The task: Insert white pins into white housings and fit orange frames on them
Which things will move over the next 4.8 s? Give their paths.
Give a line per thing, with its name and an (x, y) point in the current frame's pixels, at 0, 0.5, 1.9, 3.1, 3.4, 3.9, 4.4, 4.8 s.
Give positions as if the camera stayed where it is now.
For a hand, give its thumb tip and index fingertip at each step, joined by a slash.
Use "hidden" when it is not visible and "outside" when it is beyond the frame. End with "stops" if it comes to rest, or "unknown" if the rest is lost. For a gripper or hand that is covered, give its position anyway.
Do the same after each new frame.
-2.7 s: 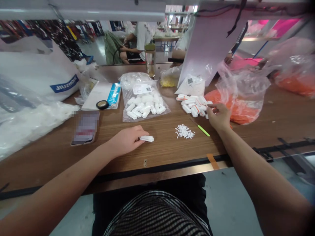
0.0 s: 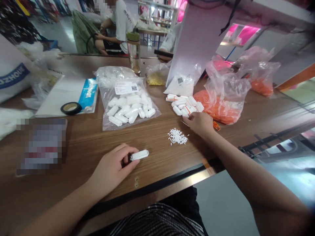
small white pin: hidden hidden hidden hidden hidden (185, 133) (146, 139) (151, 135)
left hand: (137, 159)/(139, 154) (138, 160)/(138, 155) (138, 160)/(137, 155) (137, 160)/(139, 154) (137, 160)/(139, 155) (133, 161)/(135, 156) (136, 161)/(138, 154) (140, 157)/(142, 142)
right hand: (184, 117)/(190, 122) (187, 121)/(190, 121) (187, 121)/(186, 117) (191, 135)/(190, 137) (191, 134)/(190, 136) (185, 132)/(187, 134) (148, 138)/(149, 141) (153, 135)/(153, 138)

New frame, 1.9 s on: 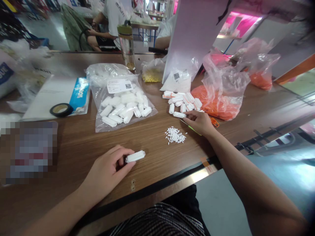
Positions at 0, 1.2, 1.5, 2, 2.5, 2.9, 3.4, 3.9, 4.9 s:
white plastic housing: (135, 157) (136, 156) (136, 157) (134, 157) (134, 157) (133, 154) (122, 157) (128, 156) (129, 152)
small white pin: hidden hidden hidden (182, 131) (141, 139) (146, 136) stops
left hand: (134, 161)/(133, 157) (133, 162)/(135, 156) (133, 162)/(135, 156) (129, 163)/(130, 158) (132, 163)/(134, 156) (135, 159)/(138, 143) (122, 157)/(130, 143) (126, 160)/(128, 150) (126, 157)/(123, 152)
right hand: (184, 119)/(183, 115) (189, 133)/(188, 135) (189, 132)/(188, 134) (182, 131)/(184, 132) (143, 139)/(145, 142) (148, 135)/(149, 138) stops

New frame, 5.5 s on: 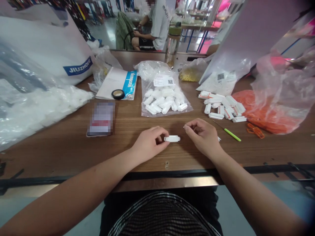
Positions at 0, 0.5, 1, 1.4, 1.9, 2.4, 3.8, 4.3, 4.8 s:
small white pin: (184, 127) (170, 137) hidden hidden hidden hidden hidden hidden hidden
right hand: (186, 127)/(187, 129) (172, 138)/(173, 140) (170, 138)/(171, 140) (174, 141)/(170, 139) (171, 144)/(171, 146) (169, 144)/(170, 147) (221, 136)/(218, 137) (230, 138)/(225, 136) (230, 140)/(227, 139)

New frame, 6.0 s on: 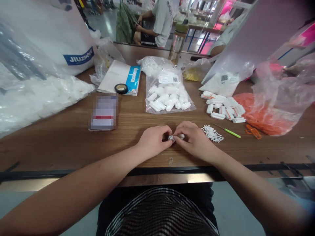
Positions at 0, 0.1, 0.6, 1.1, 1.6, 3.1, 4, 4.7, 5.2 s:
right hand: (176, 137)/(176, 139) (176, 137)/(176, 139) (179, 138)/(174, 139) (205, 131)/(200, 132) (224, 137)/(222, 137) (227, 142)/(225, 142) (176, 135)/(176, 138) (177, 141)/(173, 139) (175, 141)/(172, 142)

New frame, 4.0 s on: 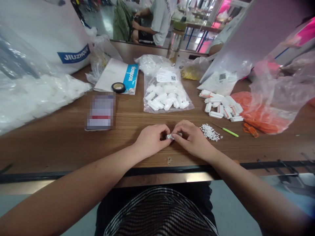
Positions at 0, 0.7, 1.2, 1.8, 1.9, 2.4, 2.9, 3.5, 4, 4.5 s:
right hand: (174, 135)/(174, 137) (175, 140)/(171, 139) (173, 141)/(170, 141) (224, 137)/(222, 137) (222, 136)/(221, 137) (226, 138)/(223, 137) (225, 136)/(222, 134) (226, 134)/(225, 135) (227, 136)/(226, 138) (185, 134)/(184, 136)

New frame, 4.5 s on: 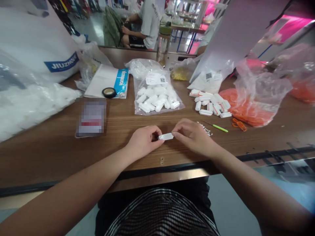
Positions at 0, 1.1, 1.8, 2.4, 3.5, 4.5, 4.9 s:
right hand: (174, 133)/(174, 135) (178, 133)/(174, 133) (213, 134)/(212, 136) (165, 135)/(166, 137) (165, 135)/(166, 138) (163, 140)/(165, 142) (201, 125)/(199, 127)

